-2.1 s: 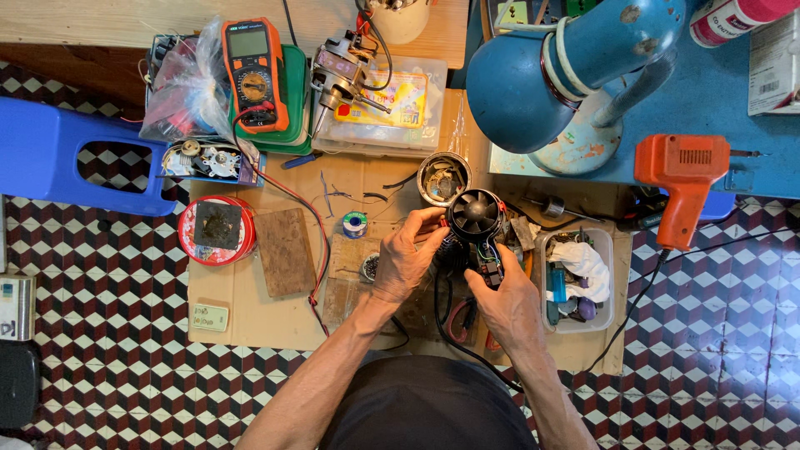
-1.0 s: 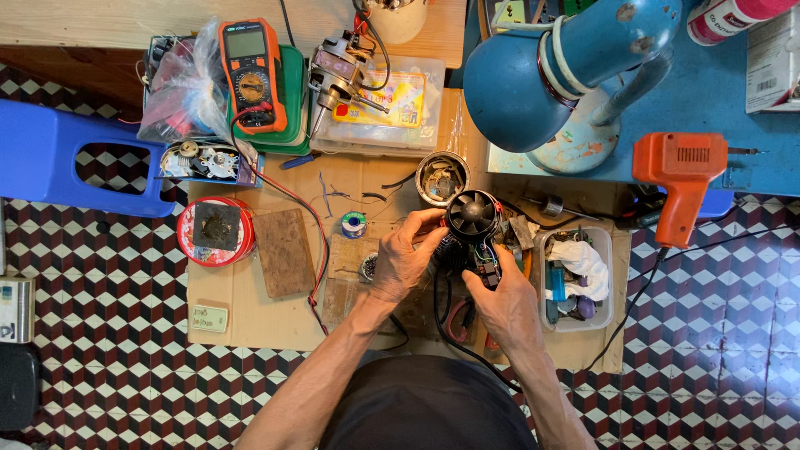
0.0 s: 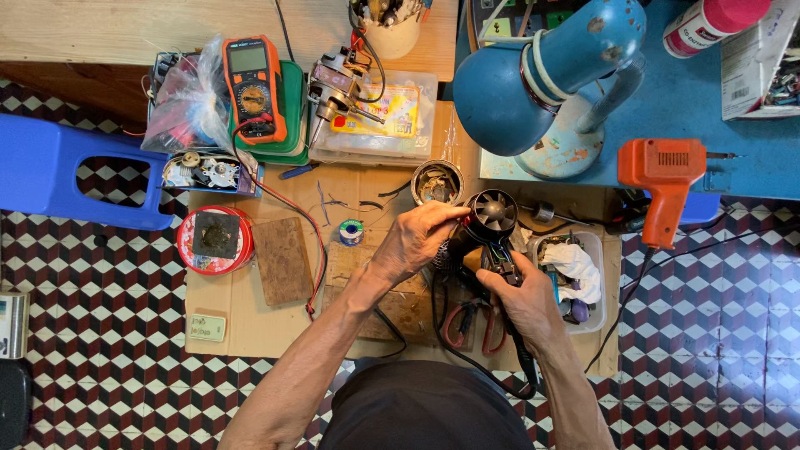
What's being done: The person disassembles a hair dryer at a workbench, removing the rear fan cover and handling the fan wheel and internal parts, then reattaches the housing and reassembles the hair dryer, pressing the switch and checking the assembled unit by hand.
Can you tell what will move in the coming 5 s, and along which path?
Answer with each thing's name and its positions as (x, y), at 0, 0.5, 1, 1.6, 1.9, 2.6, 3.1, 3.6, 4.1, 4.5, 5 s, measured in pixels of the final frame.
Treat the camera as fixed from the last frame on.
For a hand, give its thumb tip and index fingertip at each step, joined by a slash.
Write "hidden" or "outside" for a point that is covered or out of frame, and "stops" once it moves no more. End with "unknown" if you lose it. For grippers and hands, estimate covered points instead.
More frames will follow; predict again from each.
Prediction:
left hand: (456, 226)/(466, 208) (462, 229)/(466, 210) (461, 231)/(463, 210) (457, 237)/(460, 221) (464, 235)/(466, 221) (479, 235)/(489, 213) (478, 223)/(491, 211) (489, 227)/(487, 216) (477, 223)/(476, 207) (470, 227)/(467, 211) (467, 224)/(467, 209)
right hand: (481, 275)/(486, 268) (481, 273)/(487, 265) (480, 275)/(487, 261) (478, 279)/(485, 264) (482, 282)/(492, 266) (503, 277)/(505, 275) (508, 272)/(506, 267) (500, 274)/(500, 271) (494, 270)/(504, 266) (489, 268)/(501, 257) (484, 270)/(502, 246)

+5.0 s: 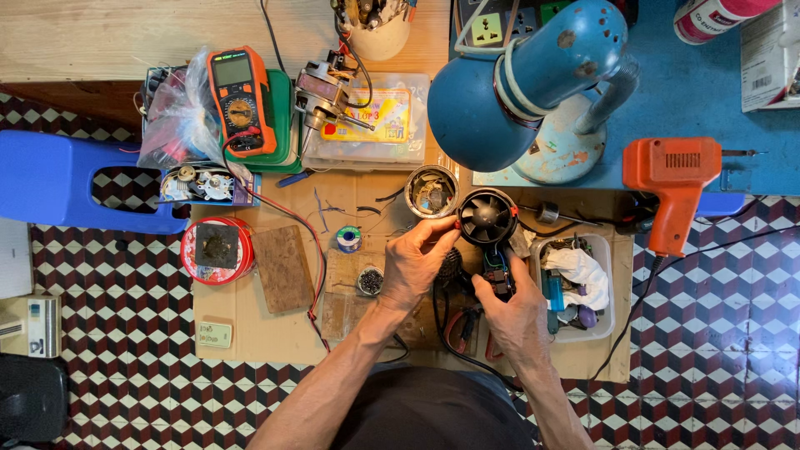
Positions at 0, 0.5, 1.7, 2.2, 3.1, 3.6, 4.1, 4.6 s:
black hair dryer body with fan and cord: (488, 230) (493, 230) (501, 228) (485, 239) (386, 260) (409, 251) (450, 241) (449, 240)
black rear housing with vent grille: (448, 266) hidden hidden hidden (440, 261) (504, 250) (492, 252) (485, 245)
left hand: (457, 235)/(457, 218) (463, 238)/(457, 216) (468, 229)/(470, 215) (429, 211)/(477, 228) (353, 237)/(391, 238) (372, 225)/(407, 222) (409, 223)/(447, 232) (416, 218)/(448, 239)
right hand: (477, 282)/(497, 254) (478, 280)/(498, 257) (483, 278)/(497, 261) (469, 300)/(481, 279) (436, 288)/(457, 240) (498, 268)/(539, 228) (505, 266)/(545, 220) (496, 260)/(534, 217)

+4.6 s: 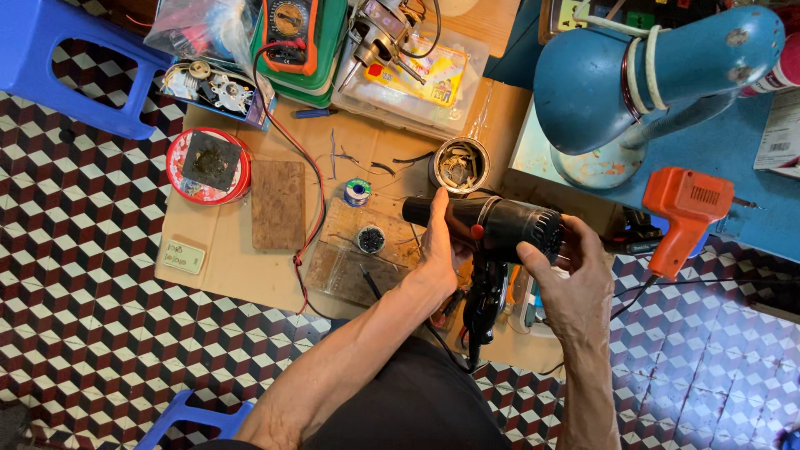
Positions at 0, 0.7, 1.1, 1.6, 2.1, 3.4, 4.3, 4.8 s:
black hair dryer body with fan and cord: (465, 221) (466, 219) (468, 220) (470, 223) (438, 222) (444, 225) (440, 227) (430, 226)
black rear housing with vent grille: (521, 233) (520, 232) (520, 234) (521, 238) (480, 247) (487, 259) (475, 263) (430, 277)
left hand: (440, 192)/(463, 220) (441, 190)/(469, 210) (443, 191)/(470, 211) (447, 190)/(470, 213) (423, 196)/(471, 209) (428, 201)/(475, 222) (424, 204)/(470, 224) (408, 211)/(449, 221)
right hand: (524, 249)/(564, 219) (522, 249)/(561, 220) (526, 254)/(559, 221) (521, 262)/(562, 226) (452, 271)/(521, 228) (452, 283)/(530, 245) (440, 283)/(521, 245) (401, 306)/(472, 266)

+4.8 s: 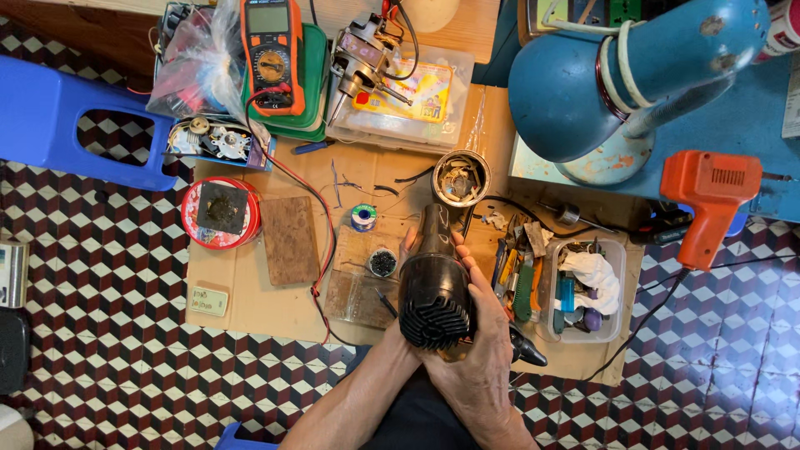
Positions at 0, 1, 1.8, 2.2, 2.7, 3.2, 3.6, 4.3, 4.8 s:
black rear housing with vent grille: (436, 301) (435, 301) (440, 295) (439, 296) (442, 301) (436, 292) (432, 302) (436, 305) (403, 311)
right hand: (412, 333)/(475, 286) (410, 332)/(471, 286) (417, 324)/(472, 278) (419, 322)/(474, 278) (419, 326)/(477, 281) (417, 320)/(466, 272) (414, 335)/(465, 287) (417, 334)/(469, 291) (407, 339)/(428, 295)

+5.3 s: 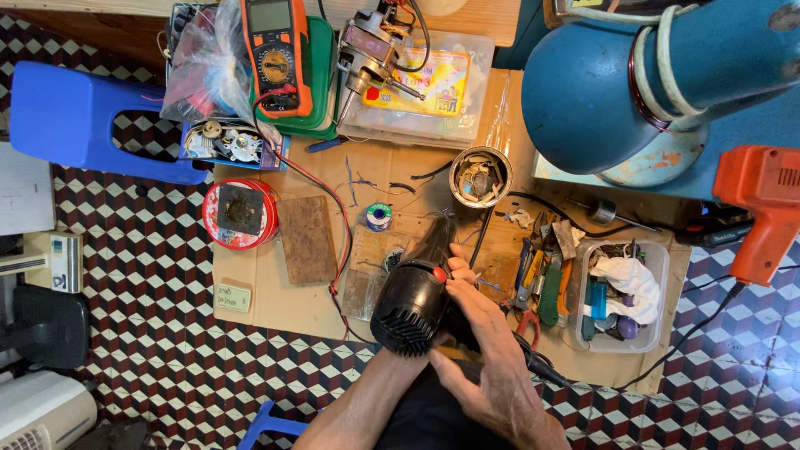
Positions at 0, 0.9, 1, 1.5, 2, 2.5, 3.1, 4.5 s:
black hair dryer body with fan and cord: (429, 254) (450, 266) (451, 266) (455, 264) (458, 264) (458, 264) (457, 260) (467, 277)
black rear housing with vent grille: (410, 311) (428, 318) (430, 317) (437, 321) (442, 322) (448, 318) (443, 316) (513, 239)
left hand: (428, 248)/(453, 241) (432, 263)/(451, 260) (432, 263)/(453, 262) (435, 249)/(474, 264) (445, 250)/(476, 262) (439, 249)/(470, 257) (432, 251)/(478, 266) (447, 231)/(487, 251)
right hand: (438, 355)/(456, 289) (475, 307)/(468, 279) (478, 309)/(471, 279) (486, 308)/(477, 284) (486, 309)/(486, 280) (495, 307)/(491, 283) (425, 382)/(482, 308) (523, 288)/(517, 264)

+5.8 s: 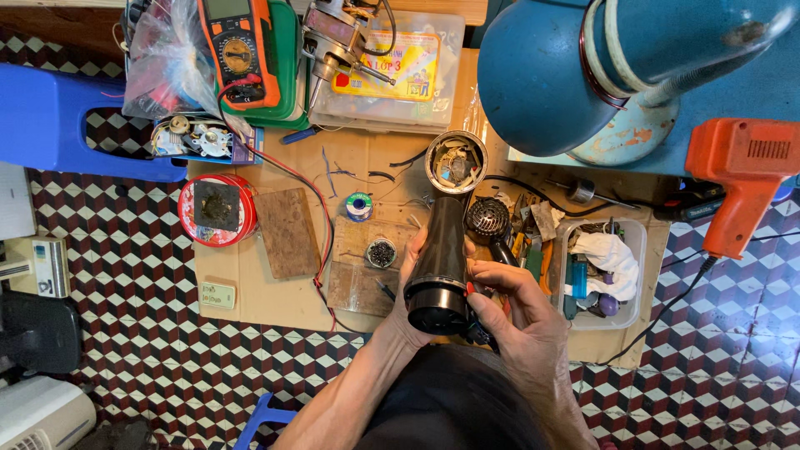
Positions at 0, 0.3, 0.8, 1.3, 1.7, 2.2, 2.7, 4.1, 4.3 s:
black hair dryer body with fan and cord: (440, 275) (436, 278) (425, 285) (437, 278) (445, 272) (448, 274) (477, 261) (540, 229) (506, 242)
left hand: (424, 228)/(460, 238) (423, 231)/(468, 249) (414, 240)/(465, 256) (418, 233)/(458, 252) (417, 236)/(459, 255) (420, 235)/(460, 250) (438, 214)/(485, 228) (485, 192)/(530, 199) (462, 194)/(519, 216)
right hand: (477, 304)/(478, 281) (467, 316)/(477, 301) (446, 323)/(457, 302) (476, 301)/(477, 286) (490, 283)/(486, 270) (485, 284)/(481, 268) (517, 260)/(511, 246) (545, 266)/(587, 213) (551, 250)/(544, 221)

